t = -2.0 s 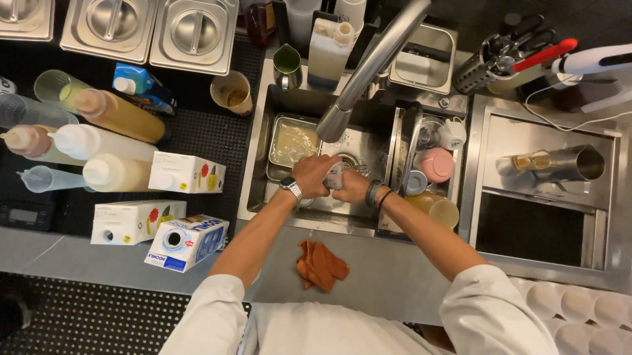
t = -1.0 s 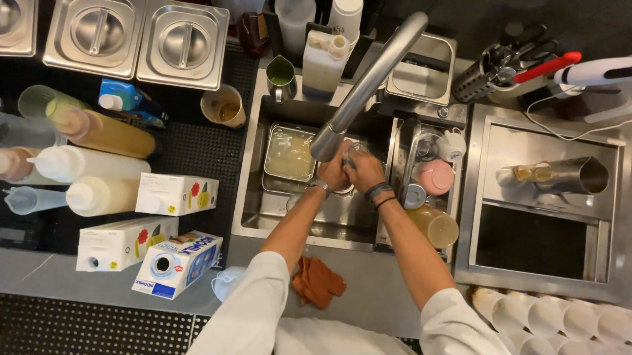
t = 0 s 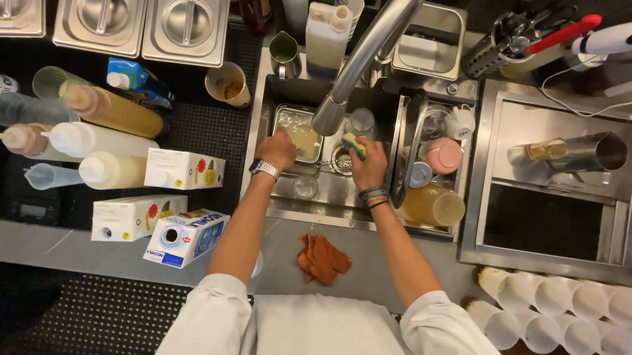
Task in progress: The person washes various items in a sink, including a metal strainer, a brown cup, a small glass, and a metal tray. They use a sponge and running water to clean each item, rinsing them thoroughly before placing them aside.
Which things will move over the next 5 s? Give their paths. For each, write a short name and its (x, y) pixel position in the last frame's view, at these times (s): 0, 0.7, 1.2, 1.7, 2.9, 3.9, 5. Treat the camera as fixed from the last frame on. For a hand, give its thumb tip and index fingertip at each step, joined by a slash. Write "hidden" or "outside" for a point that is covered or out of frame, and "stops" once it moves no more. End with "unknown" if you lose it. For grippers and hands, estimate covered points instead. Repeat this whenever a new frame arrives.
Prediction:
small faceted clear glass: (305, 186) (325, 178) (340, 171) (341, 172) (326, 137) (305, 131) (323, 134)
yellow and green sponge: (354, 145) (338, 164) (356, 178) (344, 179) hidden (416, 50) (416, 50)
left hand: (291, 142)/(288, 145) (318, 175)/(308, 173) (358, 177)/(347, 170) (328, 182)/(345, 158) (346, 146)/(314, 121) (307, 123)/(305, 125) (336, 139)/(317, 136)
right hand: (351, 150)/(357, 139) (341, 165)/(342, 157) (362, 179)/(364, 173) (340, 181)/(334, 170) (407, 43)/(406, 45) (308, 112)/(324, 118) (327, 121)/(321, 125)

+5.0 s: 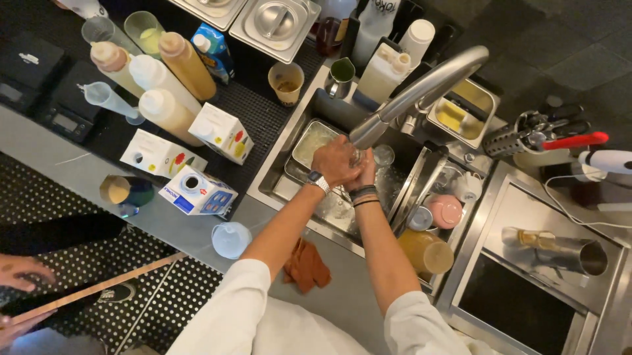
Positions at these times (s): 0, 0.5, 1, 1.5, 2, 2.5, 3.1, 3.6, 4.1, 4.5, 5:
small faceted clear glass: (354, 158) (345, 156) (343, 155) (341, 159) (357, 159) (348, 153) (349, 173) (352, 162) (334, 159) (360, 202) (349, 202)
left hand: (366, 165)/(349, 156) (336, 142)/(342, 148) (332, 143)/(339, 146) (332, 136)/(334, 146) (375, 163)/(357, 151) (338, 145)/(347, 154) (357, 151)/(357, 153) (341, 138)/(353, 146) (315, 152)/(336, 163) (326, 183)/(326, 181) (319, 191)/(325, 184)
right hand: (359, 149)/(351, 151) (340, 148)/(342, 157) (345, 148)/(345, 163) (335, 160)/(336, 164) (372, 147)/(360, 154) (349, 152)/(349, 166) (363, 144)/(356, 164) (375, 168)/(371, 161) (327, 168)/(340, 148) (349, 206)/(359, 190) (374, 202)/(343, 207)

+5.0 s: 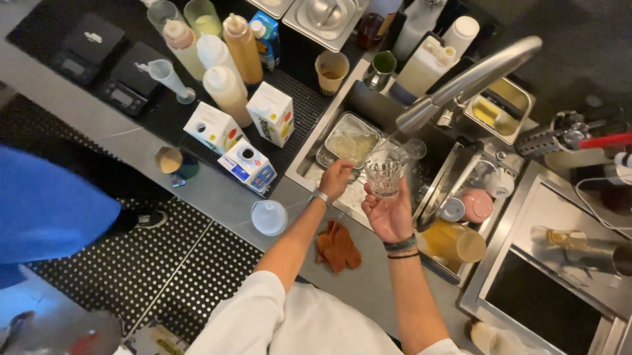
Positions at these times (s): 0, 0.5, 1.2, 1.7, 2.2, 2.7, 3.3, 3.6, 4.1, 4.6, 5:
small faceted clear glass: (384, 174) (238, 211) (189, 229) (68, 210) hidden hidden hidden hidden hidden hidden hidden
yellow and green sponge: (486, 111) (486, 111) (486, 111) (486, 111) (486, 111) (486, 111) (491, 96) (494, 87) (368, 145) (378, 149) (356, 147)
small rectangular steel container: (353, 139) (353, 139) (353, 139) (353, 139) (347, 140) (356, 125) (347, 144) (358, 151) (365, 145) (358, 154) (349, 146)
left hand: (348, 172)/(353, 166) (331, 202)/(333, 191) (143, 248)/(142, 221) (246, 207)/(247, 190) (349, 172)/(351, 168) (362, 154)/(363, 152) (324, 138)/(327, 139) (339, 144)/(341, 146) (344, 129)/(359, 138) (337, 131)/(340, 138) (347, 131)/(349, 142)
right hand: (405, 179)/(374, 184) (272, 194)/(231, 217) (209, 205)/(192, 247) (327, 167)/(315, 158) (420, 150)/(415, 148) (448, 116)/(441, 116) (458, 111)/(466, 115) (493, 90)/(500, 94) (358, 160)/(360, 140) (376, 142)/(376, 139) (351, 159)/(357, 145)

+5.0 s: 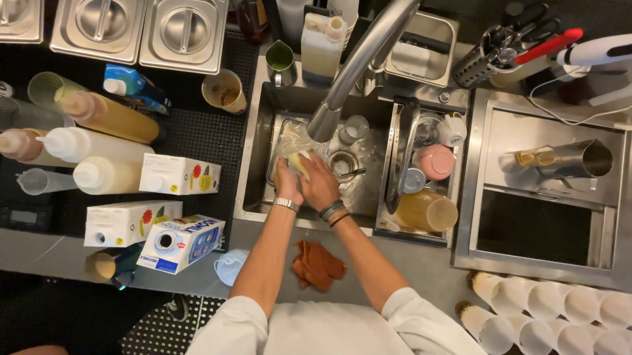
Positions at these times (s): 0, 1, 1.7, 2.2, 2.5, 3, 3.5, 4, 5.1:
yellow and green sponge: (299, 162) (335, 173) (298, 166) (304, 176) hidden hidden hidden (324, 173) (331, 185)
small rectangular steel container: (290, 168) (323, 168) (314, 178) (304, 174) (325, 172) (336, 169) (344, 174) (351, 176) (351, 176)
long metal bar spoon: hidden hidden hidden hidden hidden hidden hidden (287, 156) (300, 144)
left hand: (281, 152)/(291, 157) (293, 164)/(299, 171) (285, 158)/(283, 157) (273, 158)/(277, 155) (294, 152)/(295, 153) (314, 190)/(310, 186) (288, 159)/(290, 163) (293, 160)/(298, 158) (308, 153)/(314, 151)
right hand: (299, 176)/(298, 160) (321, 168)/(324, 165) (292, 183)/(287, 173) (306, 187)/(309, 172) (310, 201)/(313, 185) (326, 193)/(332, 179) (331, 192)/(342, 177) (321, 173)/(327, 168) (332, 194)/(338, 187)

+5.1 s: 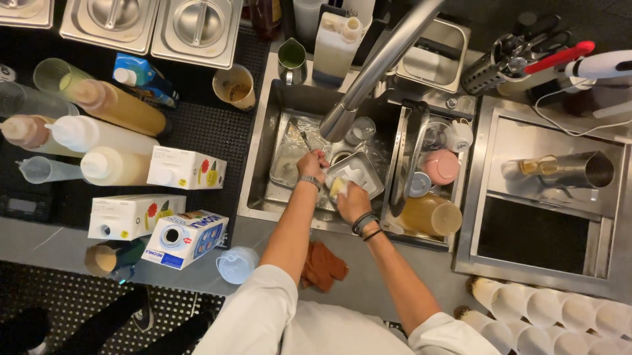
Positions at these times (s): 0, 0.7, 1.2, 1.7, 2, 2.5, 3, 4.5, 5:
yellow and green sponge: (338, 186) (329, 179) (330, 180) (309, 163) (304, 156) (310, 150) (337, 175) (329, 170) (334, 165)
long metal bar spoon: (307, 144) (300, 132) (319, 142) (308, 150) (298, 162) (296, 172) (348, 160) hidden hidden
small metal spoon: hidden hidden hidden hidden hidden hidden hidden (299, 156) (315, 162)
left hand: (315, 153)/(320, 152) (309, 148)/(315, 147) (322, 155)/(326, 153) (304, 159)/(301, 157) (303, 178)/(298, 173) (279, 189)/(278, 195) (336, 167)/(331, 179) (306, 169)/(308, 169) (306, 161)/(308, 163)
right hand: (339, 196)/(345, 189) (325, 185)/(324, 176) (325, 186)/(323, 182) (305, 164)/(305, 168) (302, 149)/(300, 155) (316, 135)/(313, 141) (341, 165)/(330, 167) (331, 173)/(330, 170) (328, 172)/(332, 167)

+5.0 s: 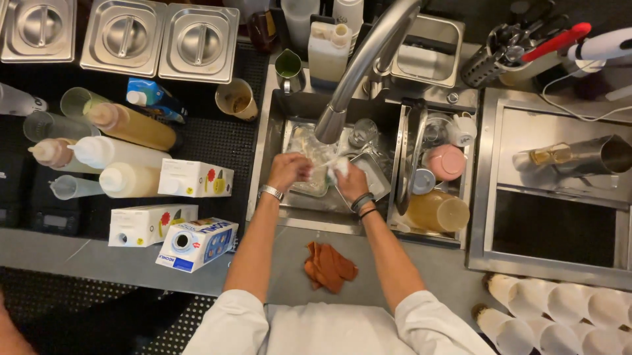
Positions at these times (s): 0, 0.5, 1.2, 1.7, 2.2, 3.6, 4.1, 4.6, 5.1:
yellow and green sponge: (339, 167) (345, 159) (330, 173) (352, 186) (347, 181) (305, 171) (296, 142) (317, 188) (312, 158)
small metal spoon: (318, 165) (330, 166) (324, 168) (343, 129) hidden hidden hidden hidden hidden
left hand: (309, 164)/(311, 166) (327, 170)/(326, 178) (327, 162)/(332, 163) (350, 100)/(345, 99) (299, 160)/(291, 142) (296, 164)/(289, 153) (284, 172)/(280, 157) (286, 176)/(278, 161) (289, 176)/(279, 161)
right hand: (333, 174)/(337, 169) (340, 164)/(341, 161) (327, 180)/(325, 176) (343, 187)/(346, 184) (340, 185)/(349, 180) (296, 189)/(294, 175) (291, 158)/(291, 145) (323, 194)/(318, 178) (302, 175)/(306, 163)

